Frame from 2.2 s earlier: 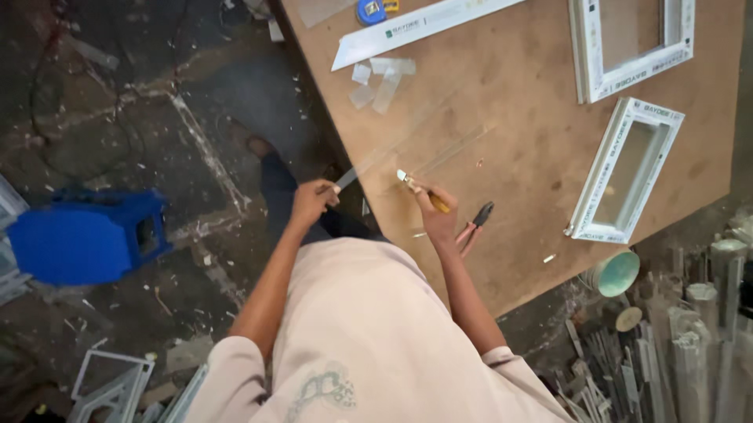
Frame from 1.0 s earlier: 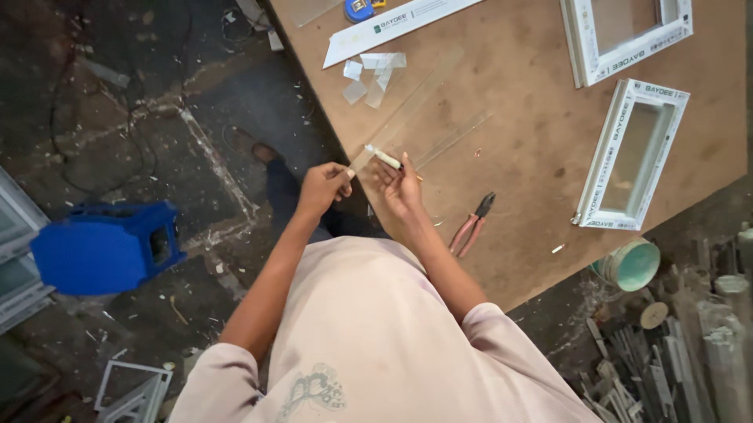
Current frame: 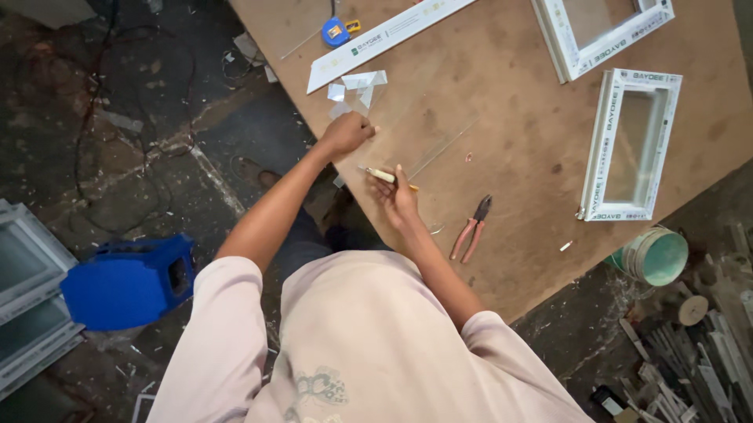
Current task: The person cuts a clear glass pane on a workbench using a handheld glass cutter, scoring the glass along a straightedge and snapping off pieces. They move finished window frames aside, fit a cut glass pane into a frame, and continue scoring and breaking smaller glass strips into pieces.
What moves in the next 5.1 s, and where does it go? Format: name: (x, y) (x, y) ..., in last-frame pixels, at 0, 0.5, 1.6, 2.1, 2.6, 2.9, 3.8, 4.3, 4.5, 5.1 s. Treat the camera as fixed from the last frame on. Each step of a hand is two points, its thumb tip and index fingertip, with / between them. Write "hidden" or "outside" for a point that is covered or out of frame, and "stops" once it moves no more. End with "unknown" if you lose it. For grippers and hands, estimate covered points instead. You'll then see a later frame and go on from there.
glass cutter with amber handle: (387, 177) (387, 147) (398, 146) (393, 196) (379, 195) (394, 194) (395, 164) (398, 165) (389, 162) (402, 192)
long clear glass strip: (394, 122) (388, 109) (389, 95) (385, 158) (392, 145) (391, 146) (394, 106) (388, 102) (390, 98) (392, 95)
left hand: (383, 129)/(369, 136) (397, 102)/(379, 106) (389, 100)/(374, 106) (349, 201)/(352, 201) (350, 186)/(352, 183) (352, 182)/(352, 181) (355, 160)/(357, 161) (350, 163)/(353, 163) (353, 164)/(353, 164) (362, 110)/(348, 89)
right hand: (399, 160)/(378, 161) (394, 133)/(381, 127) (413, 136)/(399, 130) (390, 199)/(384, 185) (374, 198)/(369, 185) (388, 185)/(385, 181) (411, 147)/(381, 147) (414, 154)/(385, 151) (405, 150)/(376, 149) (416, 184)/(397, 178)

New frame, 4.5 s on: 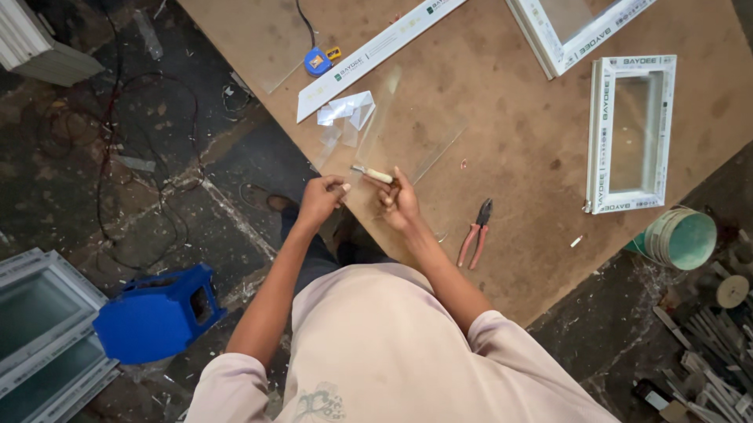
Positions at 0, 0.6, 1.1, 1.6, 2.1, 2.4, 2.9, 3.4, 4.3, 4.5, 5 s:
glass cutter with amber handle: (384, 177) (401, 205) (396, 203) (374, 195) (383, 199) (399, 190) (391, 206) (409, 212) (388, 182) (386, 183) (408, 189)
long clear glass strip: (378, 116) (379, 113) (376, 154) (376, 166) (378, 163) (393, 156) (388, 133) (391, 134) (373, 170) (375, 170) (363, 166)
left hand: (348, 184)/(349, 183) (351, 132)/(335, 113) (348, 191)/(343, 179) (343, 192)/(342, 195) (339, 191)/(342, 187) (348, 181)/(352, 183) (339, 133)/(337, 140) (369, 154)/(365, 144) (353, 185)/(333, 190) (353, 187)/(333, 192) (349, 191)/(351, 199)
right hand: (397, 165)/(370, 167) (413, 196)/(395, 192) (391, 205)/(388, 191) (369, 196)/(364, 183) (374, 196)/(370, 186) (410, 175)/(395, 175) (401, 189)/(382, 193) (423, 200)/(403, 199) (382, 182)/(378, 168) (383, 184)/(377, 171) (417, 170)/(401, 175)

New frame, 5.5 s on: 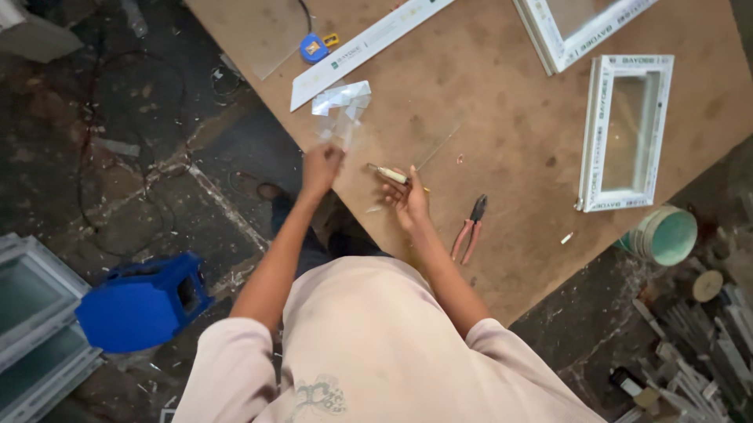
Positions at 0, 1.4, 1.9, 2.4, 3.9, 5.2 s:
glass cutter with amber handle: (398, 177) (404, 213) (406, 216) (397, 212) (399, 198) (390, 196)
narrow clear glass strip: (429, 154) (415, 164) (397, 173) (393, 114) (397, 166) (390, 139)
left hand: (344, 147)/(339, 150) (370, 204)/(355, 193) (356, 209)/(357, 213) (349, 150)/(342, 144) (362, 203)/(346, 210) (350, 189)/(350, 202)
right hand: (415, 164)/(391, 164) (400, 216)/(397, 205) (417, 204)/(403, 207) (408, 202)/(390, 202) (398, 203)/(392, 188) (400, 182)/(393, 186)

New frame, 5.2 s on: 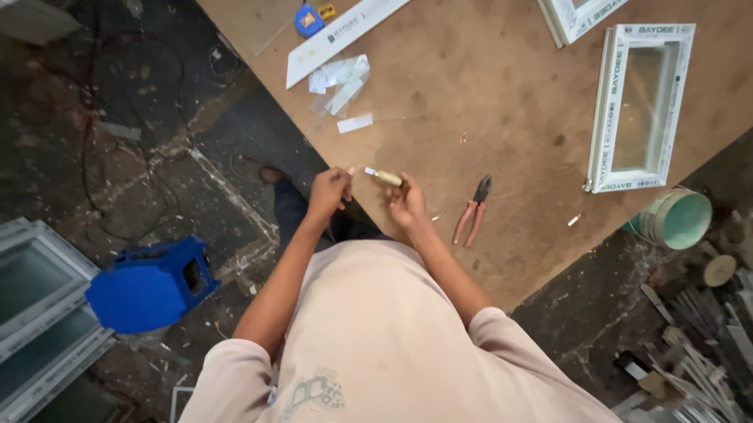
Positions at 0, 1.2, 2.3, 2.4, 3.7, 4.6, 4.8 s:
glass cutter with amber handle: (392, 179) (398, 186) (385, 190) (384, 191) (409, 194) (405, 186) (403, 185)
narrow clear glass strip: (392, 119) (386, 173) (386, 167) (385, 167) (395, 79) (395, 165) (394, 165)
left hand: (351, 171)/(351, 185) (362, 184)/(357, 175) (354, 177)/(340, 183) (354, 177)/(341, 184) (378, 75)/(384, 52) (382, 174)/(381, 162) (382, 172)/(381, 161)
right hand: (401, 164)/(394, 168) (395, 188)/(392, 174) (383, 191)/(381, 180) (382, 193)/(381, 182) (425, 185)/(406, 184) (402, 188)/(401, 172) (399, 185)/(399, 172)

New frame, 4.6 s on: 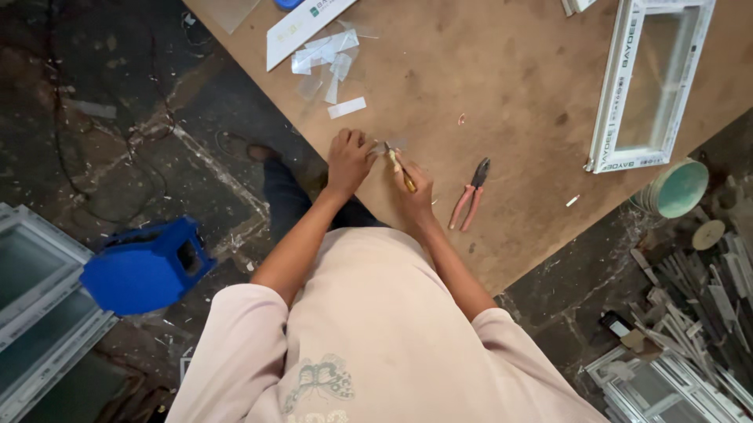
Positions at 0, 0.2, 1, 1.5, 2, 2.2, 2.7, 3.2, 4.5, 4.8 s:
glass cutter with amber handle: (400, 169) (398, 169) (434, 172) (395, 172) (395, 174) (401, 178) (419, 180) (424, 168) (459, 216) (460, 219)
narrow clear glass strip: (389, 146) (389, 146) (389, 148) (383, 150) (386, 149) (386, 151) (387, 151) (407, 78) hidden hidden
left hand: (376, 156)/(375, 143) (376, 154)/(375, 142) (376, 152)/(375, 143) (374, 158)/(375, 146) (375, 157)/(375, 147) (375, 157)/(375, 146) (383, 149)/(376, 143) (359, 127)/(349, 116) (401, 203)/(402, 191) (398, 192)/(398, 188)
right hand: (397, 171)/(397, 154) (395, 169)/(394, 154) (444, 170)/(430, 162) (393, 169)/(392, 158) (389, 170)/(387, 157) (396, 173)/(397, 164) (440, 164)/(420, 161) (453, 149)/(421, 155) (448, 204)/(446, 199) (455, 207)/(447, 201)

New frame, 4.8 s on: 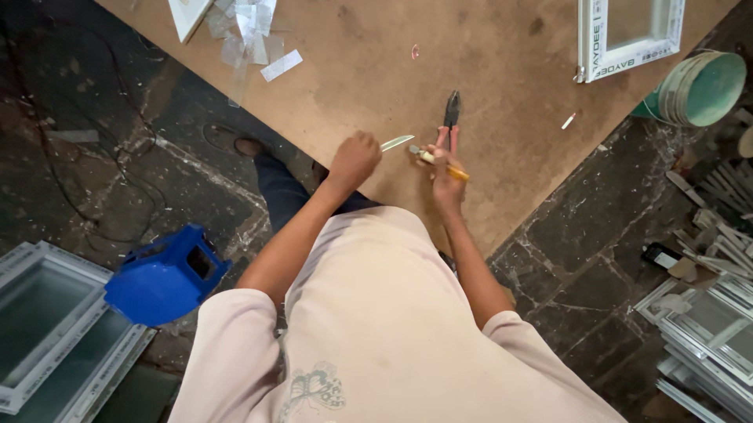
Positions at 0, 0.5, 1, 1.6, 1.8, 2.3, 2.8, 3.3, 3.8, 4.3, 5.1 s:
glass cutter with amber handle: (438, 163) (401, 165) (442, 172) (419, 139) (411, 135) (410, 114) (415, 116) stops
pointed glass shard: (395, 142) (391, 141) (393, 143) (393, 116) (377, 93) (377, 93) (365, 97) hidden hidden hidden hidden
pile of small glass pieces: (246, 27) (246, 27) (246, 27) (246, 27) (246, 27) (246, 27) (246, 27) (246, 27) (258, 25) (260, 28) (255, 9)
left hand: (374, 151)/(373, 147) (375, 142)/(367, 136) (375, 153)/(371, 140) (379, 142)/(367, 135) (359, 133)/(349, 123) (255, 90)/(241, 71) (264, 92)/(259, 86) (275, 95)/(283, 89) (242, 56)/(250, 70) (230, 50)/(240, 46) outside/(253, 1)
right hand: (435, 153)/(426, 149) (393, 159)/(391, 149) (439, 159)/(428, 159) (442, 116)/(403, 126) (437, 110)/(411, 127) (408, 95)/(416, 73) (375, 97)/(378, 89) (279, 91)/(283, 86) (295, 40)/(305, 36) (285, 66)/(307, 55) (269, 53)/(291, 34)

